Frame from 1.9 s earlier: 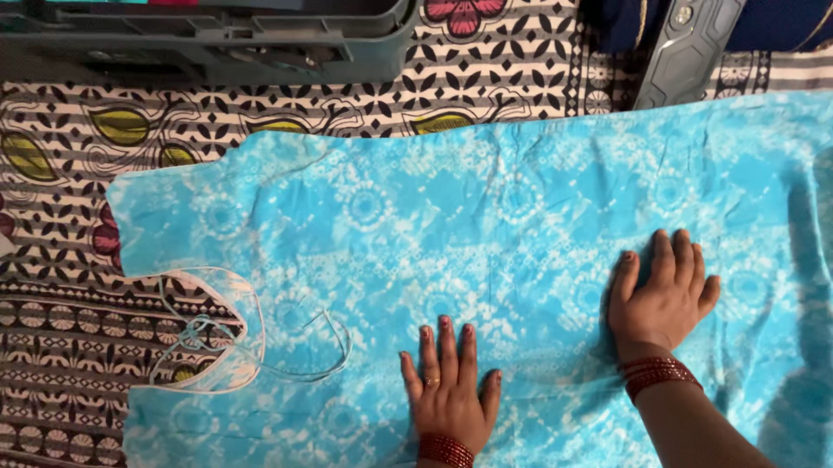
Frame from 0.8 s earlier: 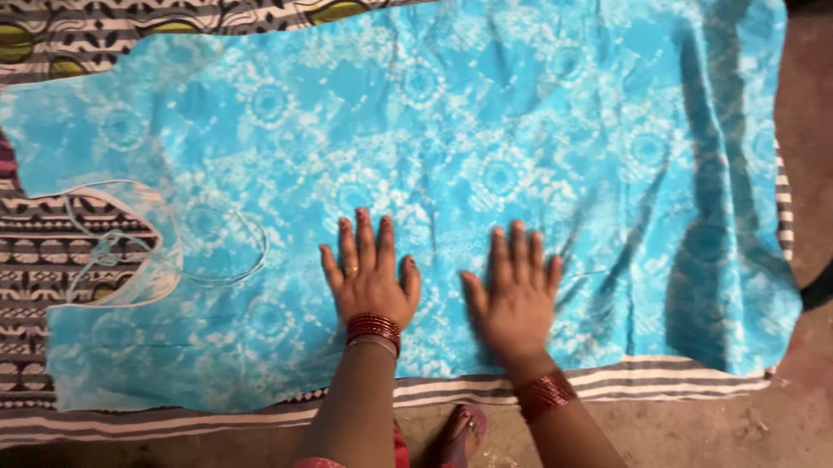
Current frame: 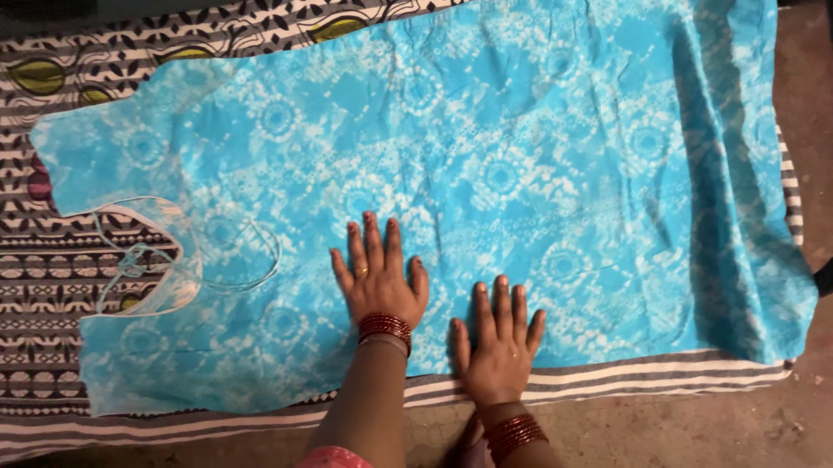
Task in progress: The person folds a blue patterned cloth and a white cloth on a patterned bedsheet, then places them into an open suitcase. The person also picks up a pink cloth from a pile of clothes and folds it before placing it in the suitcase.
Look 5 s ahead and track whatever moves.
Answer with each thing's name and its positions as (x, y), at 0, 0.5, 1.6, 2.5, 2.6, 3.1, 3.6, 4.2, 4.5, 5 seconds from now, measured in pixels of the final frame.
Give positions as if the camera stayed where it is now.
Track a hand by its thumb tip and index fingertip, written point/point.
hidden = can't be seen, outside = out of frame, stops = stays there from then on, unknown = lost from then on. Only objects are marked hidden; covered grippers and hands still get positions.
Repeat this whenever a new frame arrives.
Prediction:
blue patterned kurta: (436, 202) (436, 202) (459, 196) (418, 163) (417, 166) (377, 174) (396, 173) (413, 175) (406, 174) (416, 188)
left hand: (413, 261)/(389, 220) (410, 335)/(391, 288) (251, 368)/(259, 375) (196, 317)/(161, 308) (189, 347)/(170, 339) (120, 319)/(56, 331) (271, 267)/(234, 229) (427, 247)/(414, 204) (426, 232)/(420, 194) (437, 230)/(417, 190)
right hand: (459, 319)/(482, 282) (465, 334)/(489, 295) (652, 307)/(639, 305) (498, 229)/(529, 212) (428, 270)/(461, 238) (406, 267)/(441, 238) (404, 270)/(436, 242) (405, 282)/(433, 243) (420, 277)/(441, 239) (461, 280)/(480, 249)

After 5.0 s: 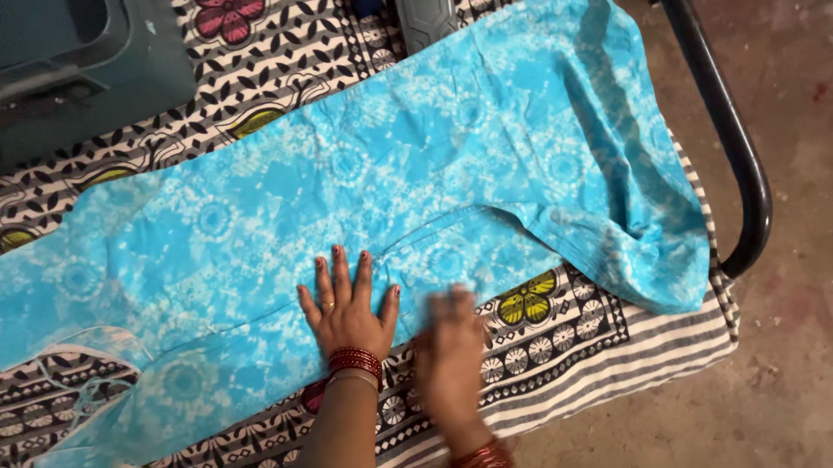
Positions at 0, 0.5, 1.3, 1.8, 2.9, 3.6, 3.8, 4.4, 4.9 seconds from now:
blue patterned kurta: (364, 247) (367, 230) (370, 208) (369, 214) (364, 206) (361, 214) (364, 215) (378, 213) (369, 215)
right hand: (427, 331)/(437, 296) (601, 249)/(618, 244) (671, 198)/(684, 195) (663, 187)/(677, 191) (664, 170)/(715, 157) (560, 139)/(594, 104) (557, 115)/(594, 85) (421, 184)/(435, 142) (375, 184)/(390, 146)

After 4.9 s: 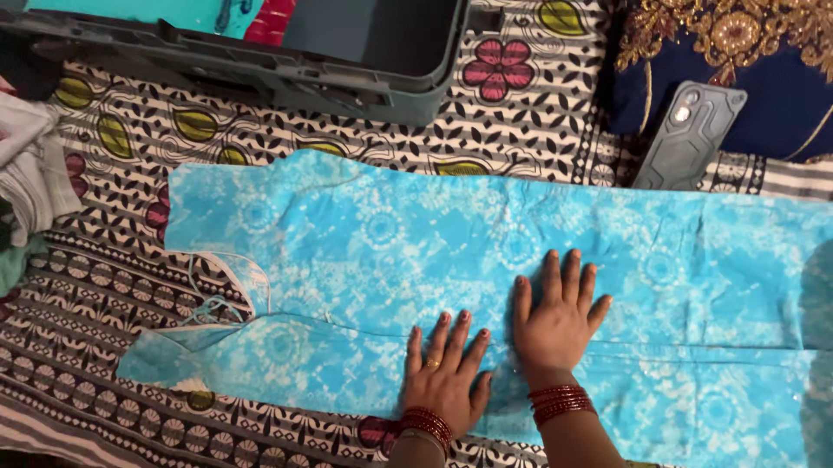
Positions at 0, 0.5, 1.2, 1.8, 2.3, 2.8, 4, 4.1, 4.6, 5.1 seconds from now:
blue patterned kurta: (501, 306) (491, 304) (480, 299) (467, 299) (476, 289) (488, 300) (484, 355) (484, 357) (407, 356) (401, 337)
left hand: (486, 374)/(485, 329) (481, 373)/(480, 328) (436, 300)/(408, 250) (392, 223)/(362, 180) (389, 224)/(360, 182) (379, 213)/(361, 155) (284, 344)/(293, 310) (294, 350)/(292, 317) (163, 261)/(111, 266) (163, 282)/(165, 285)
right hand: (523, 281)/(556, 253) (522, 280)/(550, 250) (526, 281)/(549, 250) (523, 283)/(545, 252) (527, 283)/(551, 247) (543, 284)/(560, 254) (712, 382)/(706, 359) (687, 392)/(686, 358) (429, 341)/(470, 318) (425, 331)/(465, 314)

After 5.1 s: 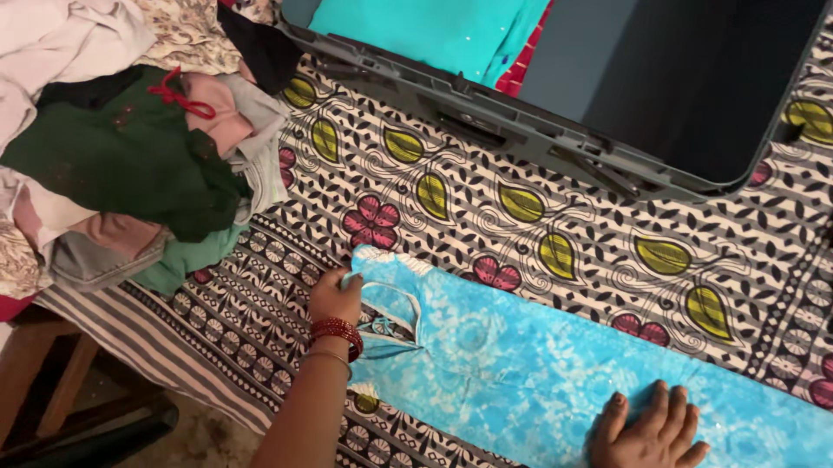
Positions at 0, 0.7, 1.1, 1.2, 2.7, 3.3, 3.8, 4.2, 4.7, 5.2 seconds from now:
blue patterned kurta: (579, 390) (576, 383) (576, 380) (570, 382) (623, 422) (670, 428) (700, 445) (724, 447) outside (797, 467)
left hand: (359, 275)/(352, 275) (362, 245)/(360, 250) (365, 276)/(346, 245) (356, 278)/(338, 248) (601, 388)/(577, 330) (639, 386)/(629, 336) (717, 414)/(722, 364) (820, 457)/(801, 392) (810, 455)/(795, 394) (808, 453)/(799, 392)
right hand: (618, 395)/(660, 389) (620, 392)/(660, 389) (619, 396)/(659, 394) (620, 397)/(658, 396) (623, 399)/(667, 385) (647, 405)/(676, 386) outside outside outside outside

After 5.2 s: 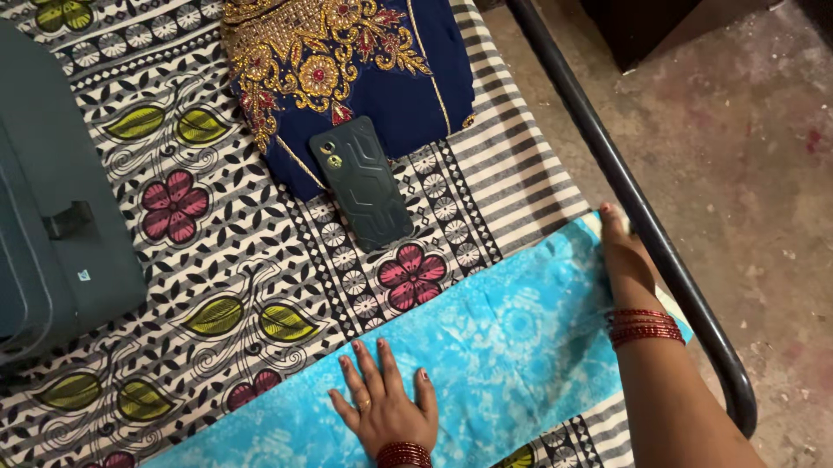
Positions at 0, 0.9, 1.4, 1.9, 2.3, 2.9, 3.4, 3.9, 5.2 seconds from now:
blue patterned kurta: (429, 383) (427, 376) (414, 377) (388, 389) (343, 424) outside outside outside outside
left hand: (419, 373)/(378, 340) (419, 366)/(377, 334) (414, 362)/(372, 330) (412, 359)/(370, 327) (420, 364)/(373, 335) (322, 466)/(326, 435) outside outside outside
right hand: (607, 203)/(630, 215) (587, 273)/(631, 248) (614, 262)/(649, 266) (589, 300)/(607, 281) (582, 304)/(594, 294) outside outside outside outside

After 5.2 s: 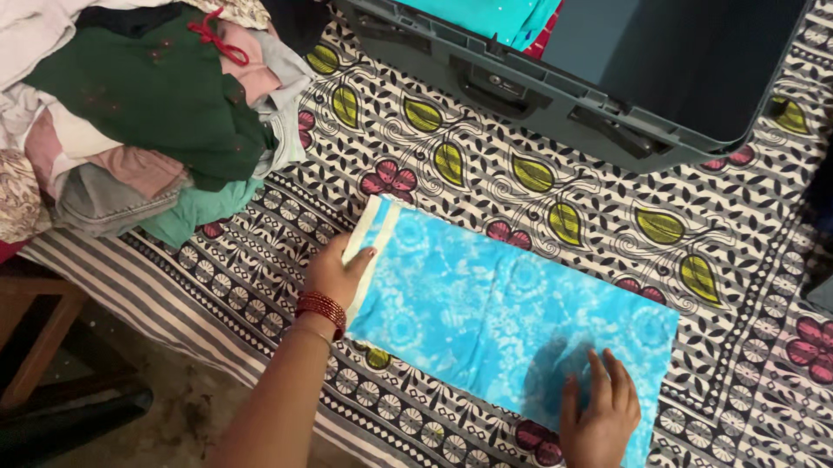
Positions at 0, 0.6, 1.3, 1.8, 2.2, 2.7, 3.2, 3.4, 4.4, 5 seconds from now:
blue patterned kurta: (501, 325) (502, 314) (499, 317) (506, 310) (504, 312) (510, 317) (516, 317) (517, 312) (507, 323) (505, 319)
left hand: (374, 248)/(361, 242) (374, 261)/(357, 237) (410, 277)/(394, 240) (531, 304)/(518, 258) (531, 304)/(518, 257) (528, 305)/(522, 261) (467, 257)/(448, 212) (440, 241)/(430, 201) (472, 306)/(447, 267) (494, 339)/(479, 290)
right hand: (570, 377)/(593, 353) (561, 372)/(582, 346) (550, 366)/(571, 337) (613, 336)/(642, 313) (615, 317)/(645, 296) (558, 318)/(588, 300) (560, 325)/(586, 304) (560, 325)/(586, 303) (555, 326)/(583, 304) (562, 328)/(587, 306)

